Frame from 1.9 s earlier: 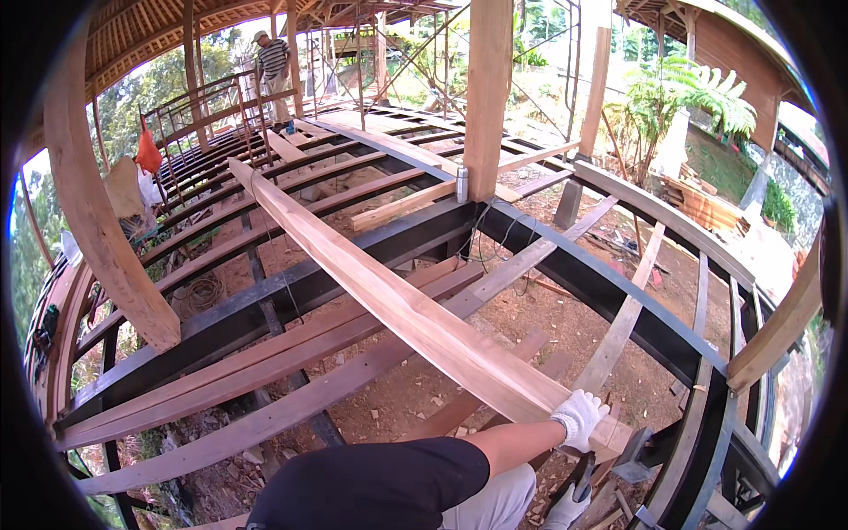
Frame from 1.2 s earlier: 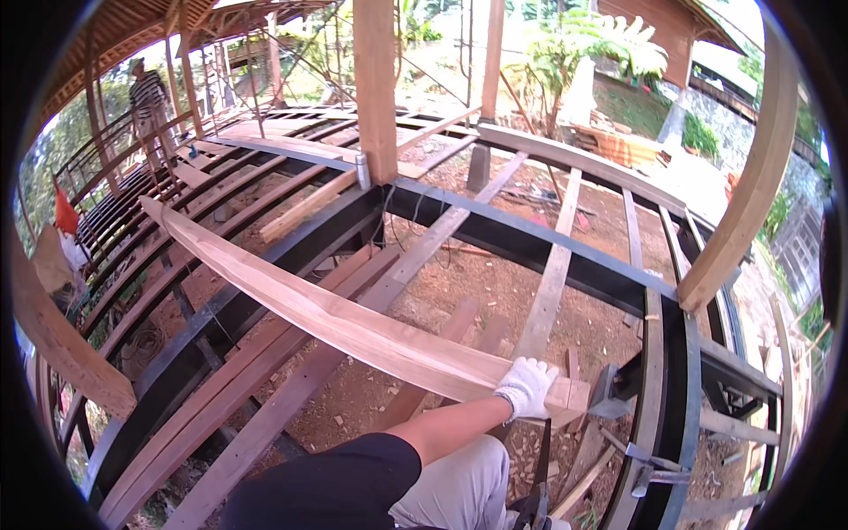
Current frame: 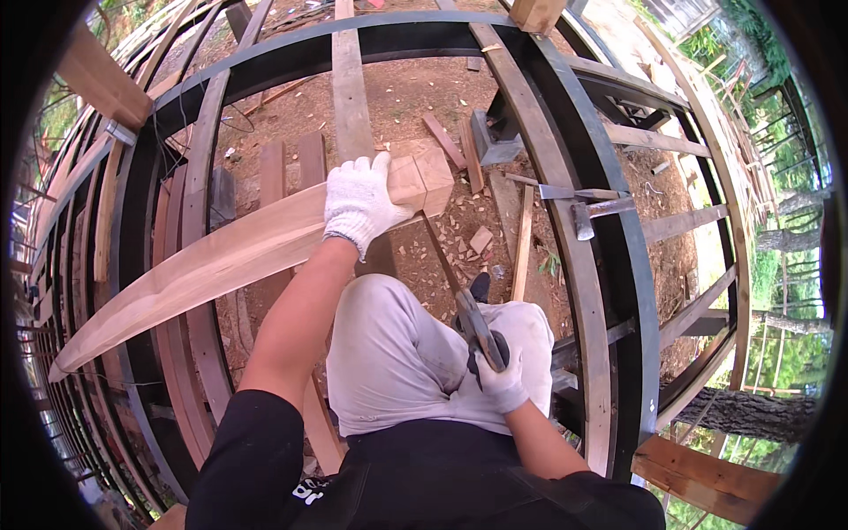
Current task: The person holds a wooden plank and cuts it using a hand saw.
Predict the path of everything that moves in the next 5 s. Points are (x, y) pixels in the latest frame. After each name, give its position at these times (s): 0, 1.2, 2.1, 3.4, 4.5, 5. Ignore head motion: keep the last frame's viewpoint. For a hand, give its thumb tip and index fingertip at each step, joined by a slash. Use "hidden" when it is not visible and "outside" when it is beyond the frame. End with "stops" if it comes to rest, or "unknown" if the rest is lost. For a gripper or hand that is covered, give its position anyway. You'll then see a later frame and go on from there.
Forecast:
hand saw with dark handle: (460, 289) (446, 230) (465, 303) (447, 228) (439, 222) (439, 225)
right hand: (471, 346)/(474, 334) (458, 283)/(468, 268) (479, 368)/(478, 354) (444, 268)/(452, 256) (447, 259)/(458, 249) (447, 266)/(460, 251)

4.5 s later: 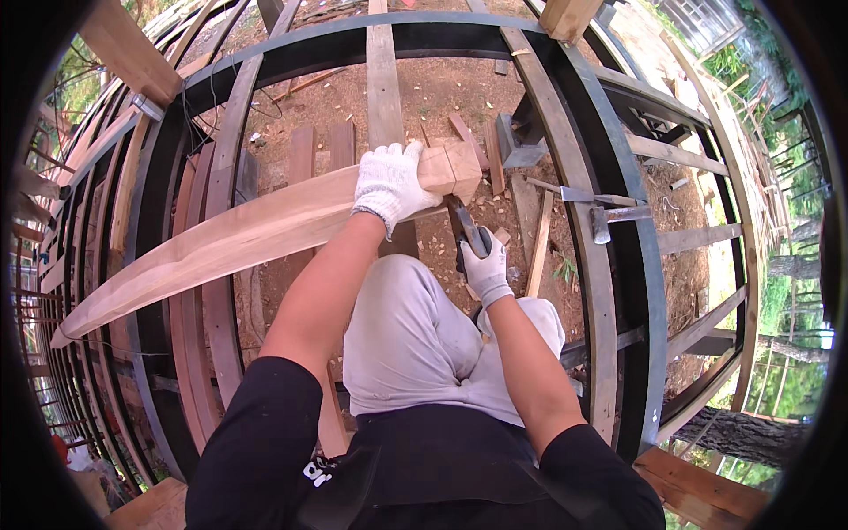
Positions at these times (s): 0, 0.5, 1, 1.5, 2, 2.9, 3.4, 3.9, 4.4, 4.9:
hand saw with dark handle: (457, 212) (457, 214) (461, 222) (487, 293) (486, 303) (484, 309) (463, 278) (461, 261) (471, 263) (491, 242)
left hand: (436, 197)/(418, 147) (433, 199)/(417, 151) (440, 198)/(421, 148) (431, 217)/(413, 162) (414, 213)/(394, 188) (409, 212)/(395, 189) (411, 202)/(399, 180) (419, 200)/(399, 171) (435, 220)/(415, 165) (429, 220)/(416, 163)
right hand: (464, 248)/(475, 239) (463, 255)/(476, 241) (468, 266)/(477, 254) (507, 356)/(516, 337) (501, 368)/(505, 374) (480, 343)/(483, 354) (469, 328)/(471, 316) (458, 308)/(467, 299) (466, 301)/(476, 288) (489, 278)/(509, 258)

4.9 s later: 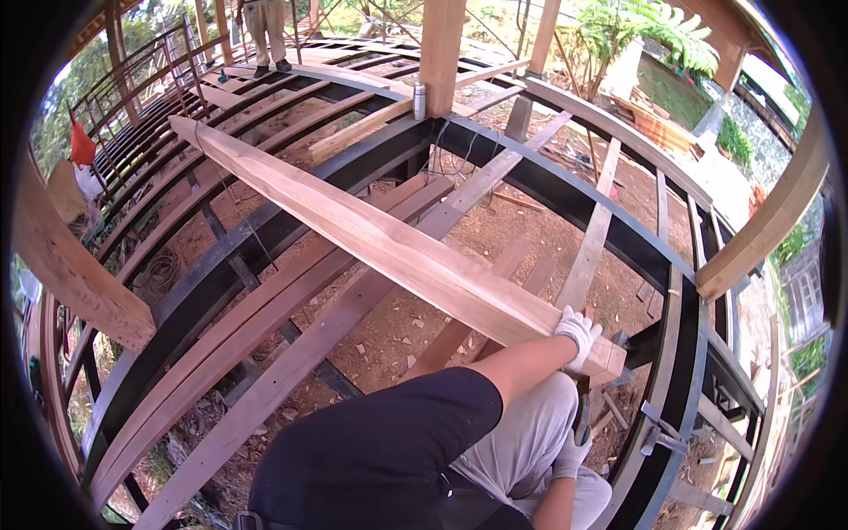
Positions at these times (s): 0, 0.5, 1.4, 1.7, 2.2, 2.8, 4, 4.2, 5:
hand saw with dark handle: (584, 408) (577, 393) (577, 398) (572, 406) (576, 407) (579, 411) (573, 427) (583, 379) (569, 440)
left hand: (578, 364)/(594, 326) (579, 368)/(591, 328) (578, 373)/(593, 331) (582, 368)/(590, 332) (586, 346)/(596, 310) (580, 343)/(592, 304) (578, 353)/(592, 314) stops
right hand: (567, 430)/(586, 426) (561, 430)/(577, 427) (546, 452)/(568, 429) (561, 431)/(577, 429) (563, 443)/(570, 441) (563, 442)/(567, 441) (554, 458)/(560, 454) (569, 399)/(574, 401) (551, 472)/(552, 468)

